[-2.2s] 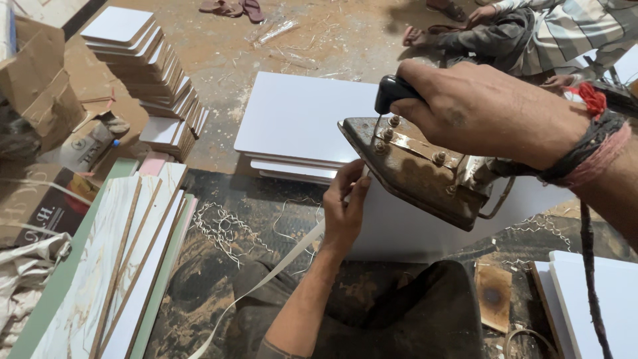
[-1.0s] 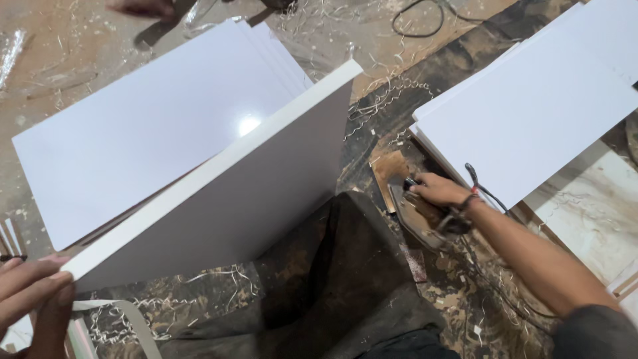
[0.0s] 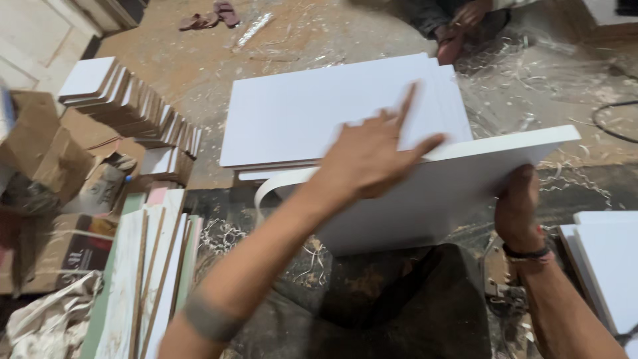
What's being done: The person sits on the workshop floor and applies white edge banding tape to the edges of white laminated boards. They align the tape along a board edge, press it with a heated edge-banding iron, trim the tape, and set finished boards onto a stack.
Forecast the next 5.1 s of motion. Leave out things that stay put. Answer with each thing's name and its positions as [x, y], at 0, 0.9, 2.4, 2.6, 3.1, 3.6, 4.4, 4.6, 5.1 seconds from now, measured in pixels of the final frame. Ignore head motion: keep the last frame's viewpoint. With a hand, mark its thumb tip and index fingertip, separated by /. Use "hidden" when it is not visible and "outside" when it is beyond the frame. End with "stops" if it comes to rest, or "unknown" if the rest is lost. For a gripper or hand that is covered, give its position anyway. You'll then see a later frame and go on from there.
white laminated board: [419, 199] [412, 202] [393, 202] [388, 204] [380, 199] [377, 202] [375, 200] [373, 201] [416, 187]
white edge banding tape: [264, 191] [267, 256] [268, 242] [268, 247] [266, 241] [265, 242] [279, 188] [279, 192] [370, 166]
left hand: [435, 144]/[406, 86] [371, 203]/[354, 140] [320, 148]/[334, 146] [319, 148]/[333, 145] [323, 146]/[336, 144] [325, 151]/[337, 149] [285, 191]/[286, 162] [317, 199]/[298, 180] [321, 195]/[302, 178]
right hand: [532, 171]/[500, 160] [512, 173]/[480, 156] [557, 116]/[523, 132] [548, 122]/[515, 139] [556, 128]/[553, 139] [538, 132]/[563, 140] [490, 96]/[470, 93] [432, 127]/[425, 98] [234, 226]/[216, 171]

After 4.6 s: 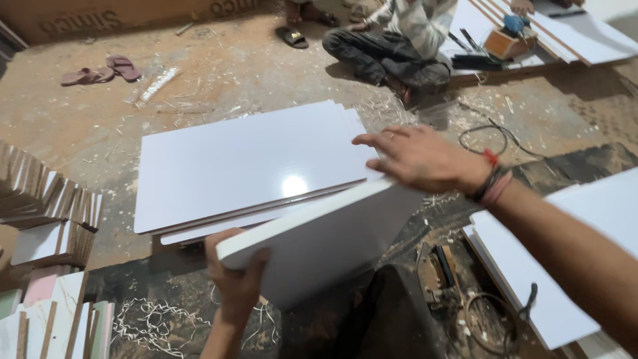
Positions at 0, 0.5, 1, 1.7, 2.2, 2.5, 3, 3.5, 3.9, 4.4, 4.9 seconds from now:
white laminated board: [324, 239] [357, 218] [331, 231] [327, 233] [357, 228] [379, 222] [375, 231] [369, 236] [371, 237] [355, 241] [347, 245]
white edge banding tape: [224, 249] [312, 206] [223, 240] [212, 259] [318, 204] [229, 251] [230, 253] [222, 257] [229, 255] [218, 256] [218, 258]
dark smartphone: hidden hidden hidden hidden hidden hidden hidden hidden [436, 281] [426, 252] [395, 217]
left hand: [267, 248]/[243, 233] [268, 244]/[245, 230] [268, 255]/[256, 244] [268, 271]/[244, 247] [308, 225]/[294, 206] [375, 196]/[347, 204] [400, 186]/[369, 193] [399, 187]/[370, 194] [397, 188]/[368, 192] [396, 186]/[384, 171] [394, 186]/[389, 169]
right hand: [364, 164]/[351, 140] [181, 300]/[147, 240] [458, 147]/[426, 145] [462, 158]/[435, 152] [403, 301]/[398, 297] [398, 305]/[395, 304] [397, 314]/[395, 315] [401, 312]/[401, 317] [436, 286]/[435, 281] [438, 235]/[429, 213] [423, 195]/[428, 179]

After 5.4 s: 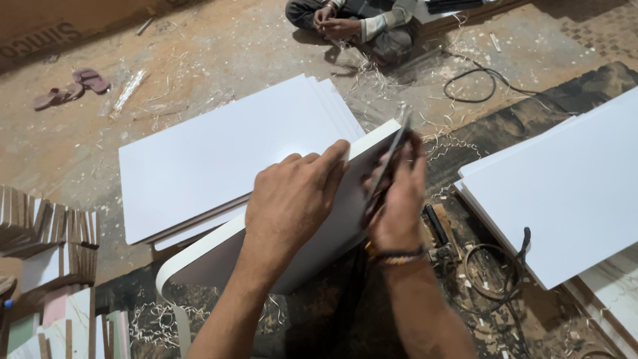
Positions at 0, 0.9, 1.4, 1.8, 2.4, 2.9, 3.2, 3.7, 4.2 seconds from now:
white laminated board: [309, 229] [292, 226] [299, 219] [277, 233] [314, 225] [313, 276] [308, 273] [299, 281] [297, 278]
white edge banding tape: [162, 274] [164, 278] [156, 264] [169, 274] [246, 289] [292, 271] [297, 286] [231, 319] [247, 305]
left hand: [346, 164]/[341, 145] [404, 127]/[387, 122] [314, 163]/[332, 146] [171, 267]/[163, 254] [272, 280]/[261, 278] [294, 274]/[288, 268] [286, 294]/[287, 297] outside/[170, 348] [319, 269]/[314, 250]
right hand: [404, 151]/[405, 135] [412, 283]/[413, 276] [417, 244]/[415, 236] [314, 201]/[306, 158] [260, 222]/[244, 191] [411, 207]/[408, 192] [413, 209]/[403, 194] [406, 215]/[395, 203] [400, 222]/[390, 197]

